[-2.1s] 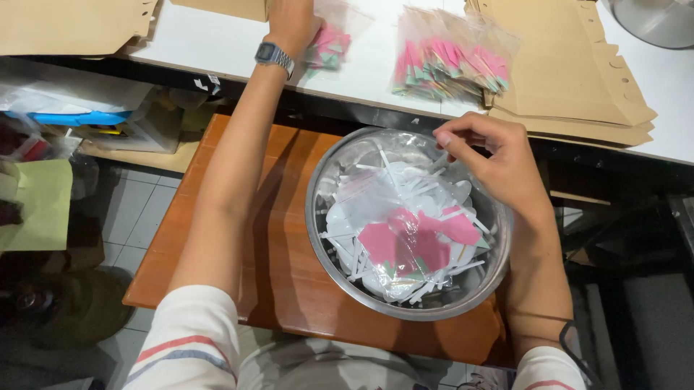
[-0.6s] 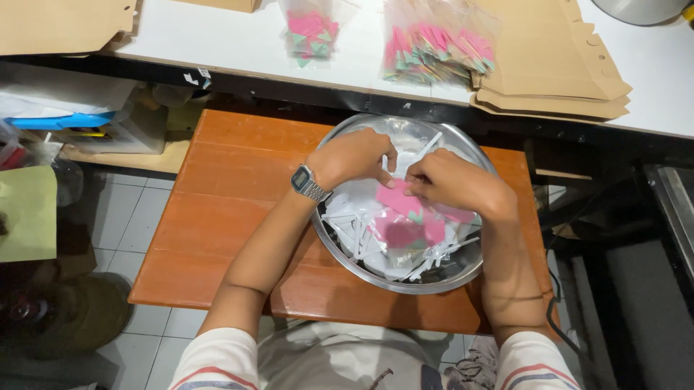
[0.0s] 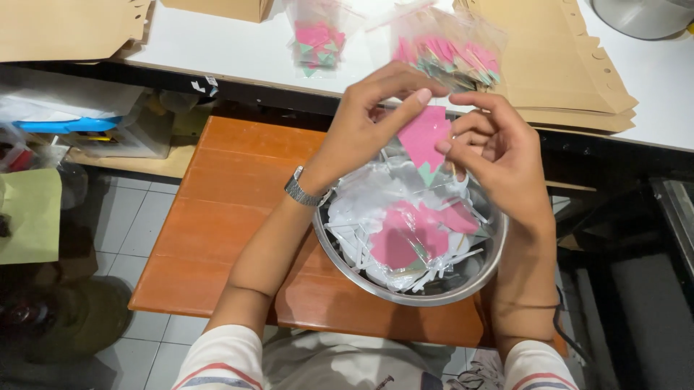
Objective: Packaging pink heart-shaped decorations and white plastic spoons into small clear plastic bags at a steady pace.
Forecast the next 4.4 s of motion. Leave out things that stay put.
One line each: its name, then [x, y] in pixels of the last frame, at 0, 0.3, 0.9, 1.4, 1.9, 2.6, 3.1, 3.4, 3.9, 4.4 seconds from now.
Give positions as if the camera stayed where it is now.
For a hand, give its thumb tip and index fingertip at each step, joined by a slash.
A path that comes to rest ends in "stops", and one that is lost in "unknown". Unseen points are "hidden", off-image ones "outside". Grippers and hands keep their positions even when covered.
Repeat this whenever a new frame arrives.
clear bag with pink decoration: [424, 132] [399, 131] [449, 75] [432, 82] [405, 90] [473, 57] [471, 57] hidden hidden hidden
clear bag with pink decoration: hidden hidden hidden hidden hidden [390, 232] [385, 214] [408, 179] [445, 86] [435, 129]
left hand: [429, 94]/[446, 95] [395, 63]/[410, 62] [436, 113]/[420, 72] [425, 89]/[422, 99] [392, 58]/[382, 34] [371, 206]/[378, 166] [365, 154]/[367, 160] [410, 124]/[408, 131] [432, 109]/[438, 71] [408, 77]/[426, 57]
right hand: [438, 147]/[452, 101] [418, 165]/[425, 161] [445, 111]/[457, 110] [431, 126]/[436, 133] [436, 129]/[446, 96] [500, 76]/[499, 58] [479, 97]/[470, 97] [428, 186]/[428, 138] [456, 122]/[469, 98] [455, 161]/[456, 155]

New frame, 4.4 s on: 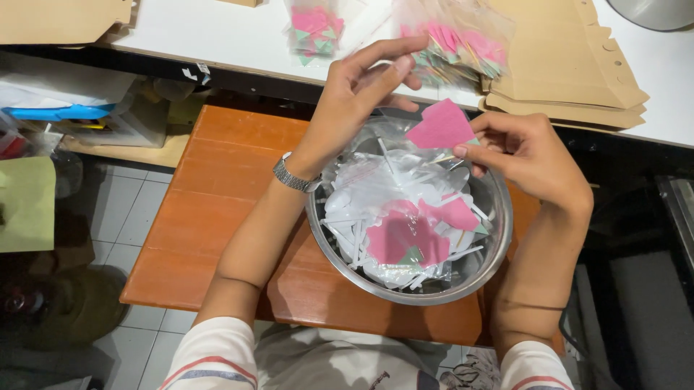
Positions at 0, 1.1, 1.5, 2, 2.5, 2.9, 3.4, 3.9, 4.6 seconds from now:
clear bag with pink decoration: [436, 122] [428, 77] [418, 96] [409, 96] [419, 94] [429, 79] [426, 93] [482, 51] [486, 48]
clear bag with pink decoration: hidden hidden hidden hidden hidden hidden hidden [389, 230] [379, 208]
left hand: [409, 66]/[428, 45] [435, 86]/[442, 106] [419, 74]/[427, 65] [384, 48]/[399, 50] [414, 73]/[419, 72] [429, 86]/[406, 62] [359, 32]/[387, 16] [417, 170]/[402, 167] [351, 160]/[359, 170]
right hand: [456, 156]/[458, 150] [453, 113]/[471, 85] [442, 128]/[448, 125] [440, 131]/[446, 131] [447, 120]/[454, 124] [427, 134]/[429, 118] [458, 121]/[459, 108] [505, 73]/[514, 58] [488, 91]/[484, 87]

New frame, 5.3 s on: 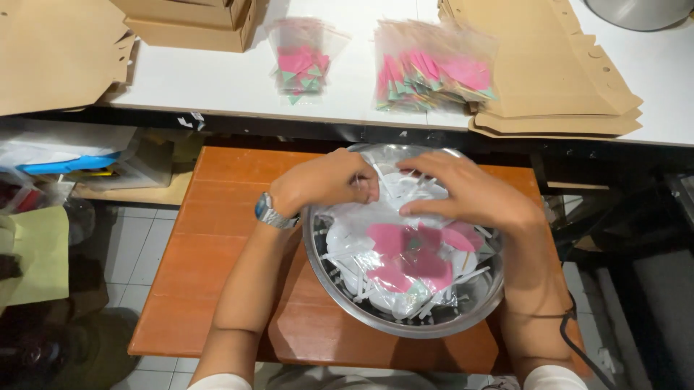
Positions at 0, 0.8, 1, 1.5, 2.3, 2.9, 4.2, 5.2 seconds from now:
clear bag with pink decoration: [386, 230] [408, 128] [403, 125] [394, 132] [382, 139] [394, 99] [499, 53] [465, 81]
left hand: [372, 199]/[372, 200] [417, 146]/[416, 128] [415, 143]/[412, 129] [364, 89]/[379, 65] [346, 82]/[347, 80] [397, 114]/[412, 95] [397, 126]/[391, 117] [340, 171]/[350, 173]
right hand: [404, 208]/[401, 174] [422, 166]/[417, 140] [427, 157]/[426, 151] [419, 166]/[421, 162] [418, 165]/[425, 173] [430, 138]/[454, 109] [514, 83]/[536, 70] [452, 115]/[448, 122]

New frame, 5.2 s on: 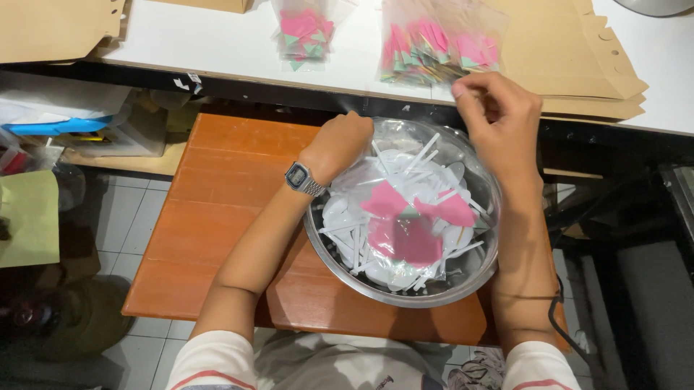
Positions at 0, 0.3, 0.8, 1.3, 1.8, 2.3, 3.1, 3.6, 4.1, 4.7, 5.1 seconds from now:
clear bag with pink decoration: [381, 195] [414, 164] [433, 104] [415, 103] [409, 105] [430, 80] [403, 106] [404, 105] [486, 28] [481, 53] [481, 53]
left hand: [340, 144]/[351, 147] [378, 118]/[393, 113] [442, 135]/[448, 110] [424, 106]/[397, 134] [417, 117]/[415, 113] [393, 70]/[367, 64] [357, 44]/[369, 29] [369, 51]/[366, 18] [398, 169]/[390, 155] [351, 193]/[351, 163] [379, 146]/[363, 158]
right hand: [460, 87]/[455, 94] [417, 179]/[410, 169] [418, 150]/[434, 111] [444, 129]/[446, 136] [433, 148]/[436, 140] [445, 121]/[459, 119] [432, 139]/[433, 141] [431, 139]/[433, 144] [504, 63]/[507, 58] [452, 98]/[457, 76] [451, 103]/[451, 98]

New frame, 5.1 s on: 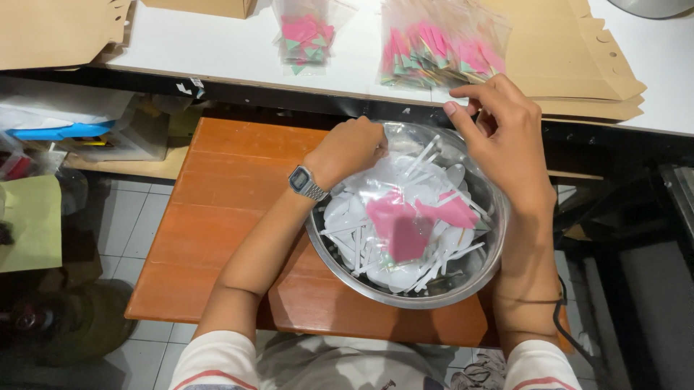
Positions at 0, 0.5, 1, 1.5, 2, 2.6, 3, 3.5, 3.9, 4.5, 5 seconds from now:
clear bag with pink decoration: [387, 209] [422, 133] [412, 97] [404, 96] [388, 110] [421, 59] [433, 55] [412, 77] [410, 78] [462, 48] [466, 50]
clear bag with pink decoration: hidden hidden hidden hidden hidden hidden hidden hidden hidden [388, 219] [393, 199]
left hand: [379, 147]/[363, 160] [367, 65]/[369, 86] [418, 111]/[433, 106] [399, 74]/[411, 54] [357, 49]/[367, 38] [417, 98]/[410, 91] [428, 104]/[407, 64] [420, 89]/[422, 98] [377, 61]/[397, 53] [372, 200]/[362, 172] [393, 152]/[385, 140]
right hand: [450, 104]/[450, 99] [419, 167]/[416, 165] [463, 114]/[441, 115] [443, 124]/[444, 121] [429, 141]/[430, 142] [451, 108]/[450, 108] [452, 98]/[454, 91] [431, 119]/[435, 112] [442, 117]/[441, 89] [486, 70]/[482, 59] [471, 83]/[468, 78]

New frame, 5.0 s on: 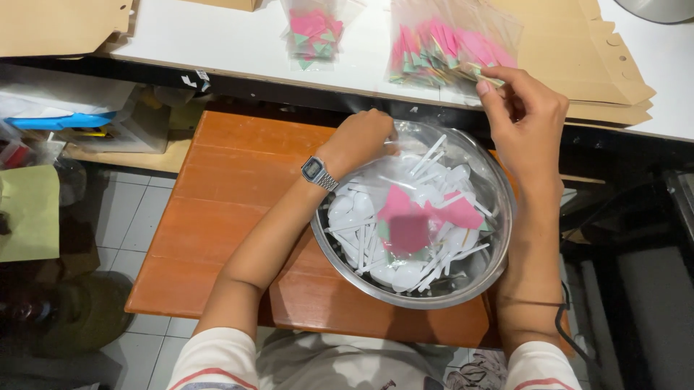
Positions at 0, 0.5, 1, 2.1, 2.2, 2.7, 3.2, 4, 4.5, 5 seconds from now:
clear bag with pink decoration: [397, 198] [407, 141] [424, 113] [406, 120] [407, 119] [470, 48] [412, 77] [418, 90] [420, 96] [508, 33]
left hand: [398, 151]/[390, 139] [400, 73]/[388, 90] [403, 74]/[435, 64] [380, 49]/[399, 41] [382, 53]/[395, 48] [398, 79]/[401, 62] [429, 93]/[432, 106] [407, 67]/[415, 84] [411, 80]/[419, 83] [405, 148]/[387, 143]
right hand: [483, 83]/[480, 78] [429, 177]/[429, 167] [459, 119]/[458, 113] [437, 149]/[437, 153] [436, 149]/[436, 153] [505, 79]/[509, 85] [454, 110]/[469, 105] [444, 125]/[449, 125] [444, 127]/[447, 103] [512, 65]/[516, 53]

